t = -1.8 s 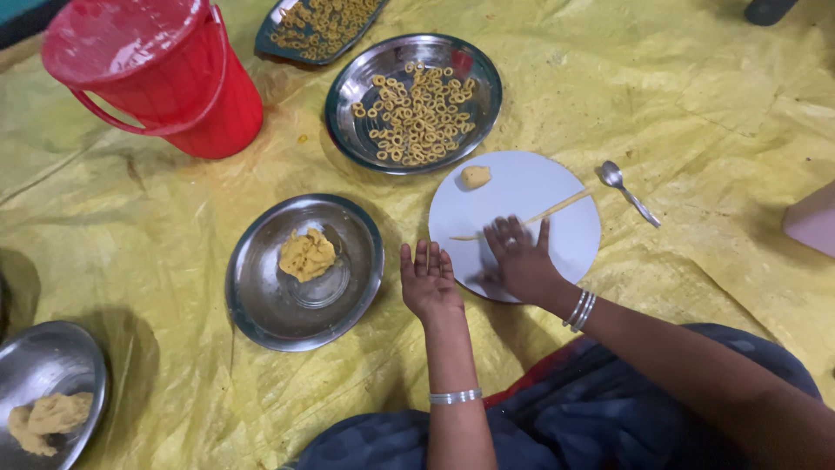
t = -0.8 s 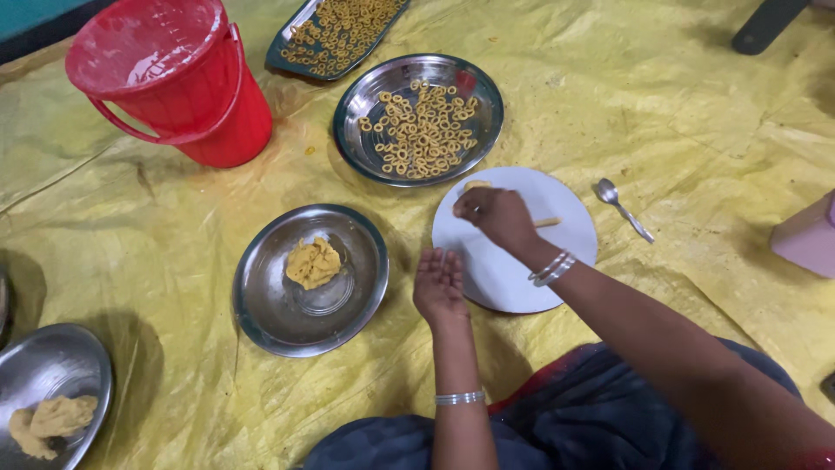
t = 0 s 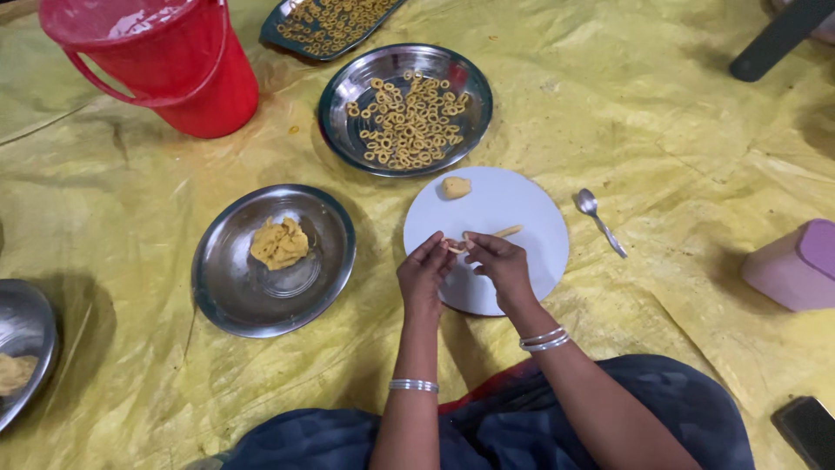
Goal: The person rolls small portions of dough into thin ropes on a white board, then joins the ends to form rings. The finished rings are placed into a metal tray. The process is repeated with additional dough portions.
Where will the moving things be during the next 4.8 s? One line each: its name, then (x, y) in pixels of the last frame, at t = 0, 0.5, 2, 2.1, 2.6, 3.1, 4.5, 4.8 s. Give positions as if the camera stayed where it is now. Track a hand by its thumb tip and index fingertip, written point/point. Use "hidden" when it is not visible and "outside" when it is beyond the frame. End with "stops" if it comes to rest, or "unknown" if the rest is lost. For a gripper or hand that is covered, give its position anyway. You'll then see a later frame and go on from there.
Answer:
thin yellow dough rope: (480, 242) (492, 245) (497, 242) (497, 243) (499, 242) (500, 241) (494, 260) (500, 250)
small yellow dough ring: hidden (464, 266) (456, 273) (455, 272) (451, 286) (450, 328) (463, 252) (456, 239)
left hand: (442, 245)/(440, 236) (457, 262)/(451, 247) (455, 271)/(433, 249) (455, 274)/(436, 251) (456, 274)/(452, 273) (451, 318)/(453, 314) (454, 259)/(445, 244) (445, 242)/(441, 235)
right hand: (470, 244)/(466, 235) (469, 264)/(468, 256) (471, 262)/(469, 252) (473, 259)/(471, 249) (473, 257)/(472, 247) (471, 259)/(471, 251) (482, 245)/(475, 234) (475, 238)/(471, 230)

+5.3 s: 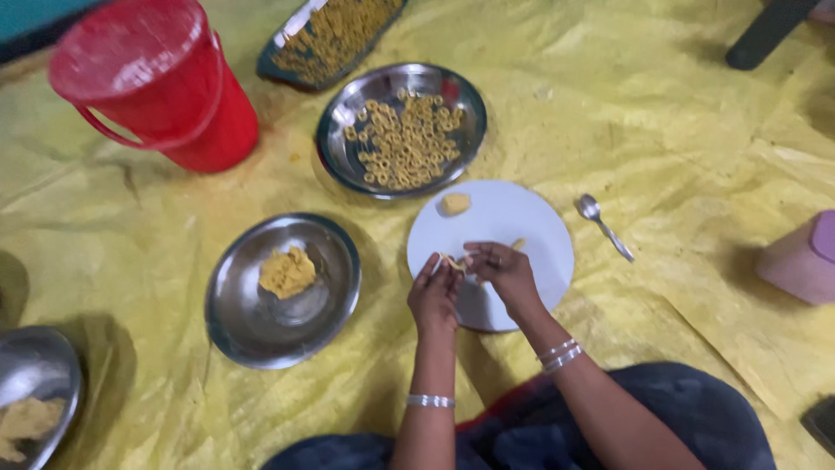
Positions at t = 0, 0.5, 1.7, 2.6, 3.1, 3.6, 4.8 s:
thin yellow dough rope: (493, 262) (491, 257) (500, 252) (492, 244) (487, 247) (497, 242) (514, 243)
small yellow dough ring: (453, 264) (460, 261) (461, 288) (454, 284) (442, 262) (450, 283) (418, 62)
left hand: (444, 264)/(438, 255) (450, 249)/(452, 249) (457, 279)/(456, 265) (450, 275)/(446, 256) (443, 259)/(440, 245) (446, 274)/(448, 266) (418, 39)/(423, 39)
right hand: (474, 264)/(468, 246) (468, 258)/(468, 253) (464, 284)/(459, 266) (481, 252)/(475, 243) (475, 250)/(470, 243) (477, 257)/(472, 248) (488, 256)/(482, 253)

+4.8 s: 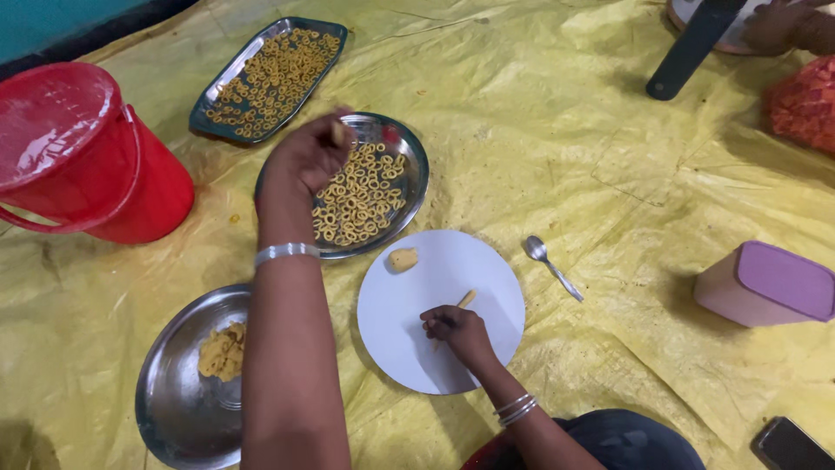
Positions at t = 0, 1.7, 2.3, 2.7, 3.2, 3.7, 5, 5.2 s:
thin yellow dough rope: (455, 315) (463, 407) (463, 407) (446, 323) (432, 338) (424, 331) (407, 358) (415, 345)
left hand: (337, 112)/(342, 111) outside outside (403, 428)/(402, 413) (376, 378)/(378, 366) (366, 379)/(369, 362) (359, 387)/(359, 363) (356, 381)/(352, 352)

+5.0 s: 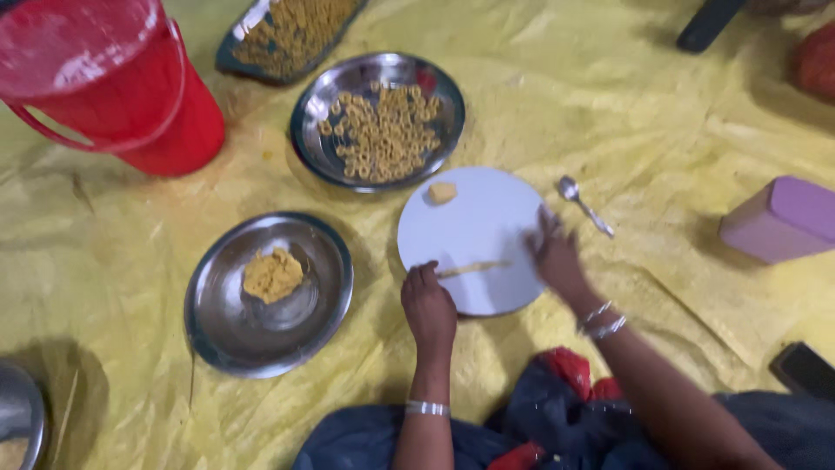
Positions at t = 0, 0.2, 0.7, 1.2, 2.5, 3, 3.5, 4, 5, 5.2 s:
thin yellow dough rope: (472, 268) (479, 257) (475, 236) (482, 262) (471, 238) (469, 235) (472, 258) (472, 269) (475, 251) (475, 251)
left hand: (436, 285)/(437, 263) (435, 278)/(432, 252) (449, 284)/(410, 252) (439, 279)/(411, 258) (432, 282)/(402, 263) (432, 284)/(398, 265) (460, 270)/(448, 241) (449, 272)/(446, 245) (440, 268)/(427, 245) (441, 268)/(427, 244)
right hand: (520, 237)/(539, 208) (474, 307)/(487, 264) (460, 273)/(472, 232) (478, 312)/(481, 261) (448, 264)/(468, 218) (452, 261)/(468, 215) (481, 286)/(491, 240) (486, 304)/(493, 254) (547, 244)/(522, 234) (548, 247)/(525, 230)

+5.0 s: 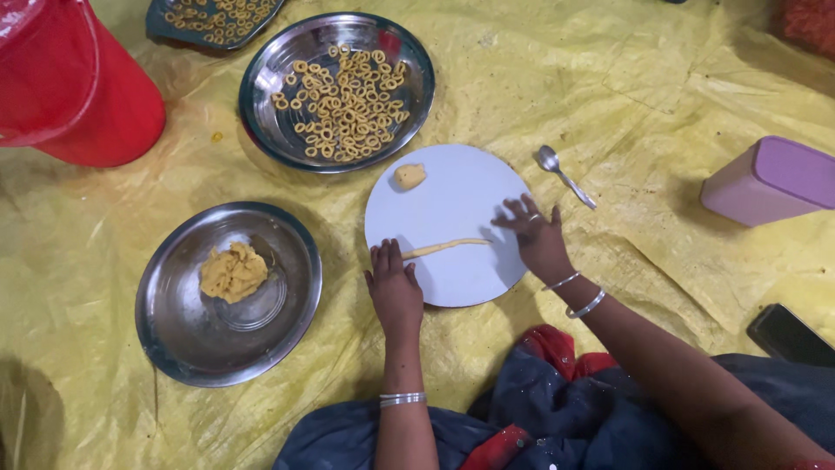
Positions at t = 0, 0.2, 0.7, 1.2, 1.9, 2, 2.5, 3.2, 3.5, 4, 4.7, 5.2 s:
thin yellow dough rope: (445, 245) (445, 245) (446, 241) (447, 237) (445, 236) (446, 236) (445, 236) (441, 235) (440, 236) (440, 237) (436, 227) (435, 222)
left hand: (409, 265)/(394, 242) (410, 265)/(394, 241) (410, 266)/(396, 241) (408, 263)/(396, 242) (406, 265)/(395, 243) (406, 265)/(395, 243) (406, 266)/(394, 243) (406, 265)/(393, 244) (405, 265)/(393, 244) (406, 265)/(395, 243) (417, 261)/(389, 242) (405, 255)/(375, 241)
right hand: (519, 233)/(493, 224) (520, 236)/(496, 220) (485, 257)/(488, 232) (490, 247)/(492, 236) (489, 230)/(486, 227) (494, 232)/(487, 228) (494, 242)/(497, 232) (492, 234)/(479, 231) (502, 229)/(489, 218) (493, 249)/(480, 225) (460, 259)/(476, 212) (443, 258)/(455, 216)

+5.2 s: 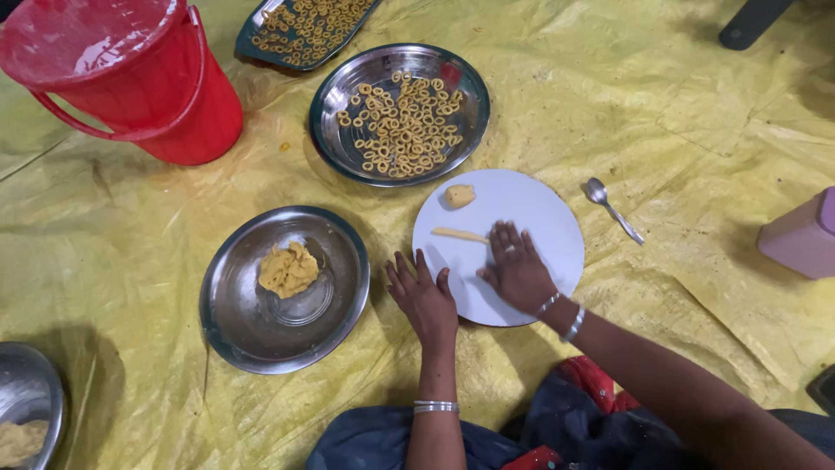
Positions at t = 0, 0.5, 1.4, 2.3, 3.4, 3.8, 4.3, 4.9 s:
thin yellow dough rope: (476, 238) (475, 247) (471, 264) (505, 266) (513, 233) (521, 228) (518, 229) (511, 229)
left hand: (445, 268)/(417, 251) (437, 269)/(414, 252) (448, 275)/(441, 266) (444, 276)/(441, 265) (441, 278)/(440, 263) stops
right hand: (482, 274)/(496, 234) (456, 279)/(475, 229) (465, 299)/(478, 249) (478, 305)/(492, 260) (493, 250)/(508, 209) (498, 234)/(517, 191) (495, 240)/(510, 192) (495, 249)/(503, 198)

